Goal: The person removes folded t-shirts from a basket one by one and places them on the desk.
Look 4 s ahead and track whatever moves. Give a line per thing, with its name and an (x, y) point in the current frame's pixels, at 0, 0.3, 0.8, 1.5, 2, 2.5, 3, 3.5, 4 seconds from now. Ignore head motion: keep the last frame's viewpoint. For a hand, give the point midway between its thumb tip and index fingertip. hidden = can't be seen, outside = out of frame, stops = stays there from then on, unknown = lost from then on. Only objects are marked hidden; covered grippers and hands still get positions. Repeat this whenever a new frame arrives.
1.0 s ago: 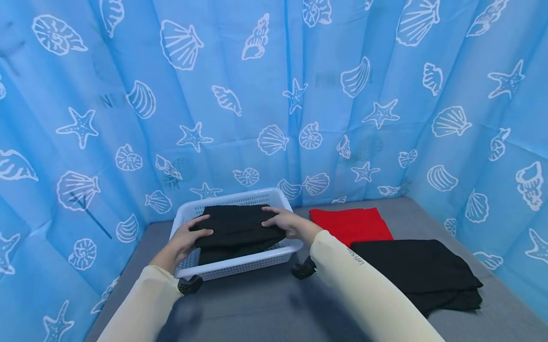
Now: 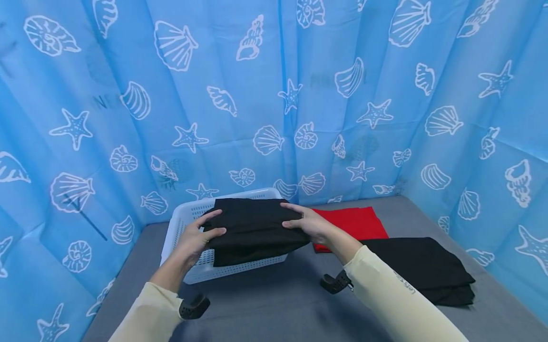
folded black t-shirt: (255, 231) (267, 236) (283, 244) (305, 255) (318, 265) (330, 276) (333, 286) (329, 297) (327, 300)
left hand: (229, 219) (240, 223) (253, 233) (275, 243) (287, 252) (299, 263) (301, 277) (300, 286) (299, 288)
right hand: (287, 214) (299, 218) (316, 228) (340, 242) (354, 251) (366, 263) (366, 274) (361, 282) (359, 285)

